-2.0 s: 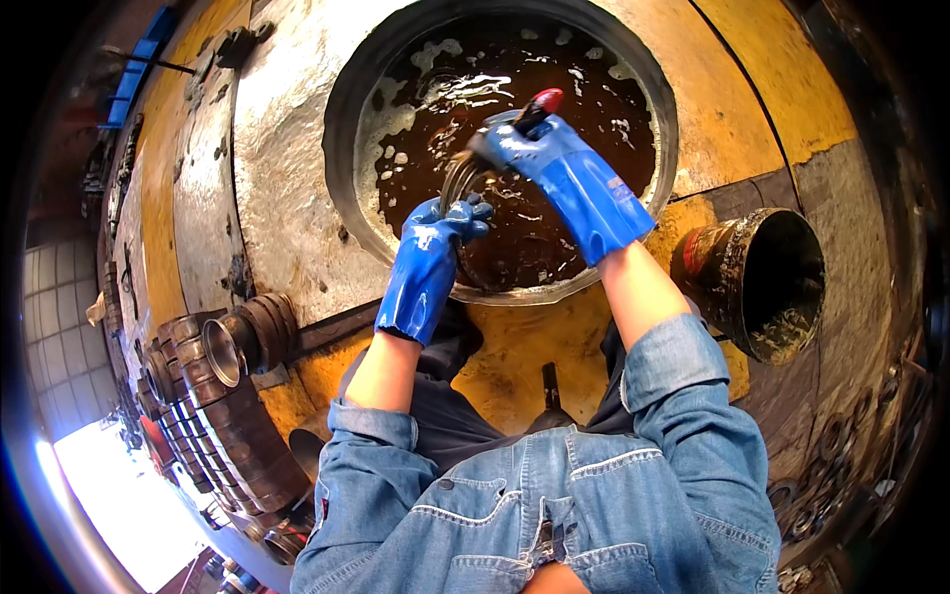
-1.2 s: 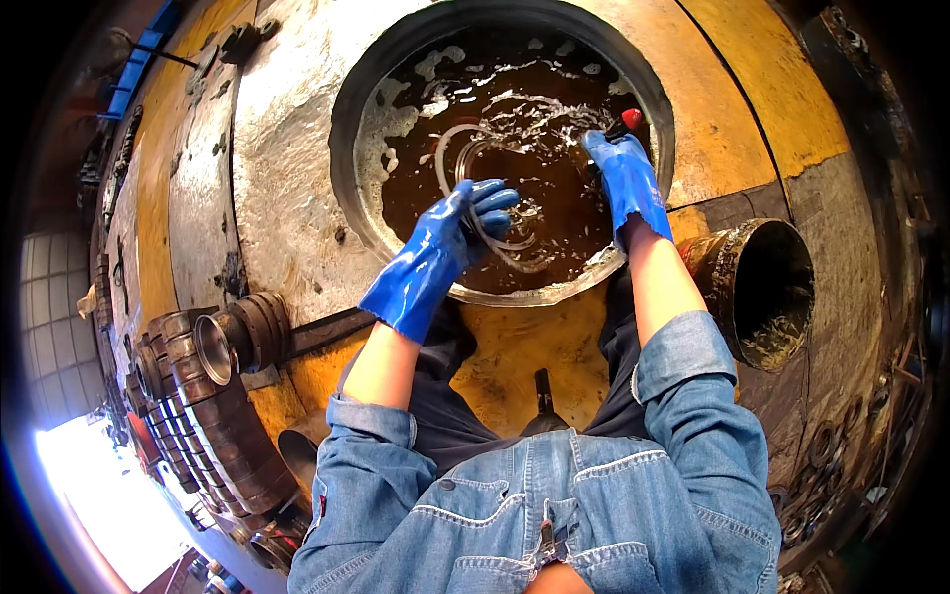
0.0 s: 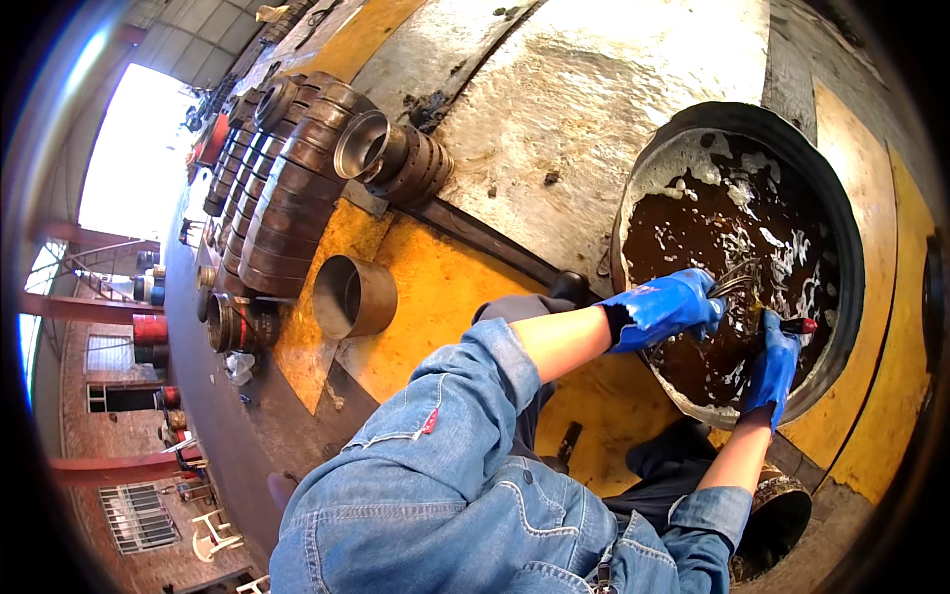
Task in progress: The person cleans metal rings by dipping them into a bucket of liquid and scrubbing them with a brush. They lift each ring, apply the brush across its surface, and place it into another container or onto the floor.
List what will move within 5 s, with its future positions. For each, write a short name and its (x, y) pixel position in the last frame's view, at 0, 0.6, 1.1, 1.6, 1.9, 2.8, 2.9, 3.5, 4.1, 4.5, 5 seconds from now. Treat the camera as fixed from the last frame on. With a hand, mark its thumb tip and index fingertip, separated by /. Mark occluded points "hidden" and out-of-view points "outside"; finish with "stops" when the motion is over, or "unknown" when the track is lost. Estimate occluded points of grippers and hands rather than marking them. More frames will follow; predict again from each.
red-tipped brush: (782, 324) (803, 335) (795, 306) (786, 290) (776, 284) (793, 302) (764, 283) (764, 272) (785, 314) (811, 339) (777, 283)
bunch of thin metal rings: (730, 288) (718, 296) (704, 290) (702, 287) (701, 291) (701, 282) (688, 283) (692, 286) (720, 299) (710, 302) (703, 278)
left hand: (723, 315)/(721, 318) (710, 283)/(713, 303) (698, 282)/(699, 279) (697, 279)/(700, 275) (701, 285)/(701, 280) (697, 278)/(697, 283) (694, 276)/(696, 279) (701, 283)/(704, 281) (722, 295)/(724, 300) (720, 274)/(721, 291) (699, 275)/(699, 275)
right hand: (777, 312)/(769, 318) (787, 321)/(778, 327) (789, 290)/(774, 286) (760, 269)/(750, 273) (761, 276)/(752, 279) (783, 290)/(770, 282) (751, 274)/(740, 263) (749, 265)/(737, 265) (777, 305)/(773, 316) (803, 326)/(794, 328) (757, 267)/(746, 267)

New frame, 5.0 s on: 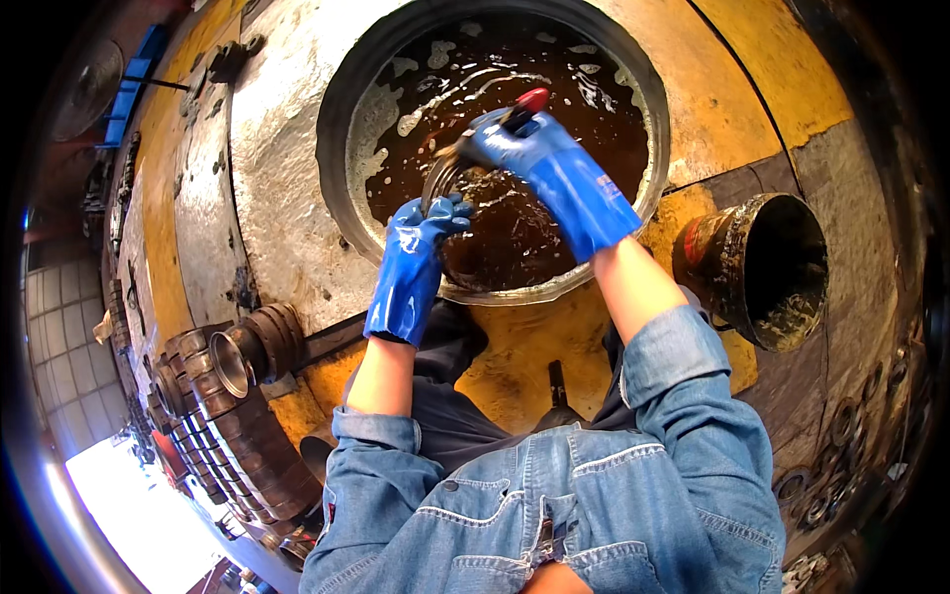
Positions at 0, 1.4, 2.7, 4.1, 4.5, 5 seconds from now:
red-tipped brush: (508, 122) (574, 113) (503, 151) (514, 163) (570, 213) (584, 202)
bunch of thin metal rings: (453, 200) (466, 203) (455, 176) (468, 193) (467, 215) (410, 173)
left hand: (442, 206)/(451, 201) (441, 190)/(462, 193) (426, 160)/(453, 158) (443, 168)/(478, 188) (473, 203)/(500, 204) (413, 198)/(471, 181)
right hand: (474, 139)/(474, 147) (555, 109)/(549, 129) (497, 156)/(488, 129) (506, 167)/(509, 142) (548, 212)/(553, 199) (558, 208)/(565, 196)

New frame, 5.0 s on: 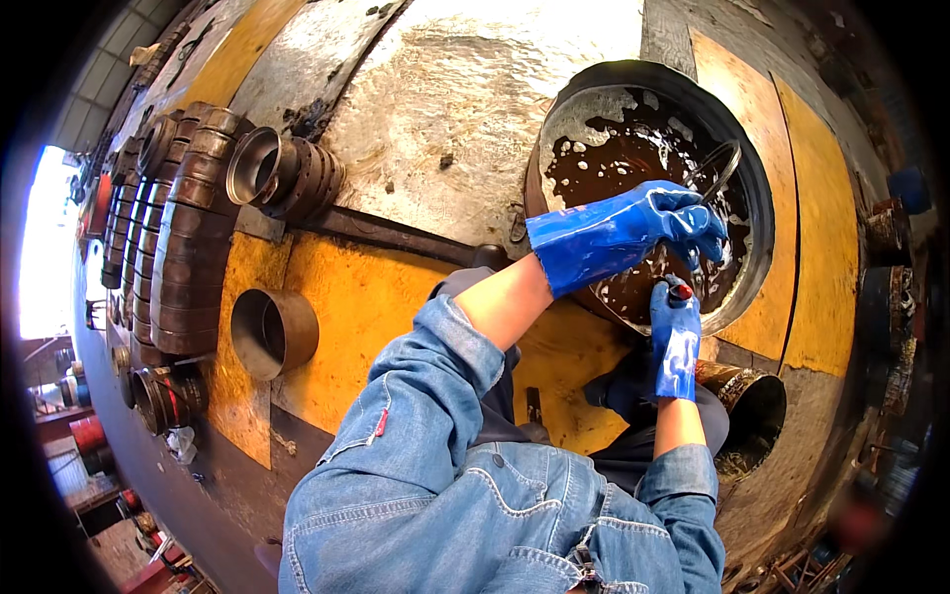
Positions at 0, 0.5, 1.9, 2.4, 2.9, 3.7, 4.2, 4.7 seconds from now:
red-tipped brush: (678, 293) (656, 279) (635, 266) (611, 242) (609, 231) (680, 268) (694, 270) (701, 304)
bunch of thin metal rings: (708, 200) (677, 197) (654, 200) (641, 212) (647, 237) (682, 261) (476, 56) (370, 199)
left hand: (712, 216)/(723, 236) (690, 206)/(696, 219) (664, 199)/(668, 210) (645, 203)/(652, 216) (684, 227)/(692, 222) (697, 239)/(716, 251) (521, 65)/(535, 70) (365, 186)/(380, 186)
right hand: (664, 282)/(667, 279) (659, 279)/(662, 278) (649, 280)/(652, 283) (639, 274)/(641, 272) (642, 269)/(638, 269) (664, 273)/(666, 278) (670, 273)/(671, 277) (669, 296)/(672, 292)

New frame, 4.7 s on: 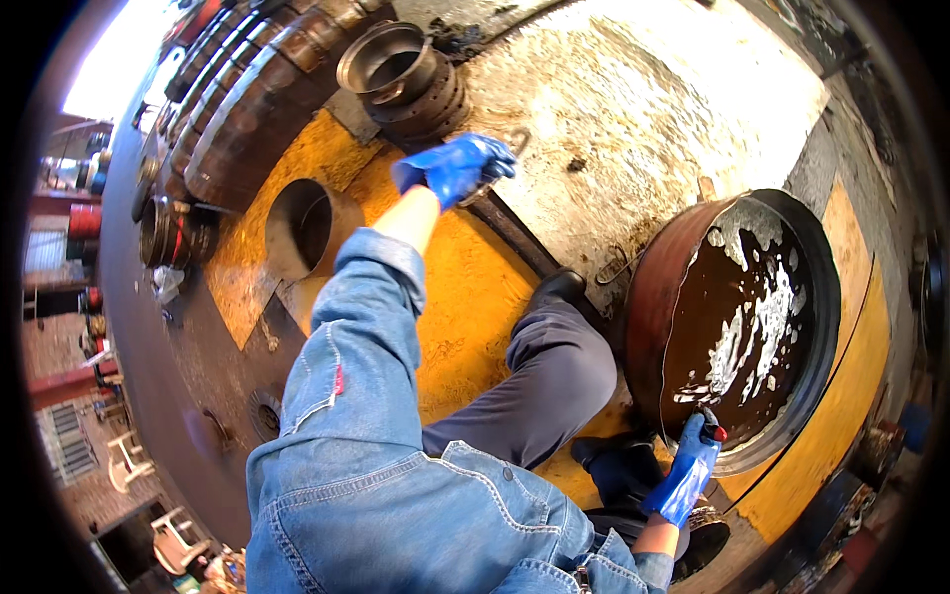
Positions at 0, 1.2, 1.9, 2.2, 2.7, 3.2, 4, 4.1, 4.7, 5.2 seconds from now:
red-tipped brush: (711, 429) (710, 443) (716, 405) (705, 432) (730, 501) stops
bunch of thin metal rings: (494, 163) (467, 167) (481, 165) stops
bunch of dark greasy metal rings: hidden hidden hidden hidden (670, 529) (648, 502) (654, 540) (647, 541) (705, 586) (792, 476)
left hand: (499, 149)/(514, 159) (471, 222)/(466, 214) (735, 227)/(725, 221) (692, 348)/(682, 338) (650, 361)/(646, 345) (650, 372)/(648, 356) (659, 375)/(659, 359) (659, 372)/(660, 358) (673, 373)/(667, 356) (753, 311)/(743, 319)
right hand: (696, 413)/(699, 409) (697, 429)/(700, 420) (697, 402)/(693, 399) (689, 416)/(693, 411) (695, 532)/(685, 531) (666, 496)/(667, 487) (658, 544)/(656, 542) (658, 544)/(653, 542) (720, 587)/(730, 570) (808, 471)/(808, 449)

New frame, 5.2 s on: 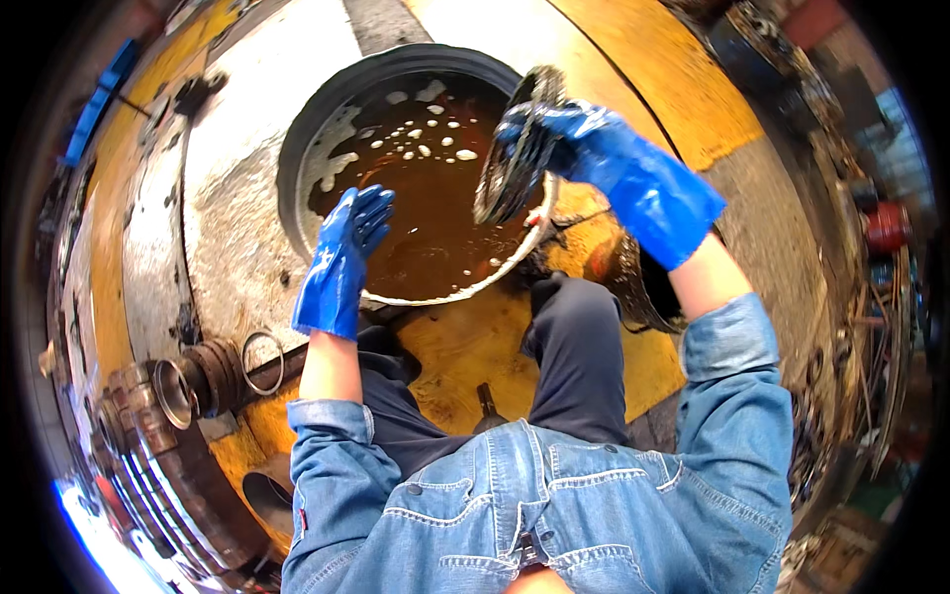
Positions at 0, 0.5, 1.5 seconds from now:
bunch of dark greasy metal rings: (518, 146) (393, 242) (441, 192)
left hand: (352, 191)/(378, 190) (362, 194)/(400, 204) (435, 198)/(451, 190)
right hand: (535, 113)/(510, 114) (405, 281)/(407, 272) (512, 177)/(517, 168)

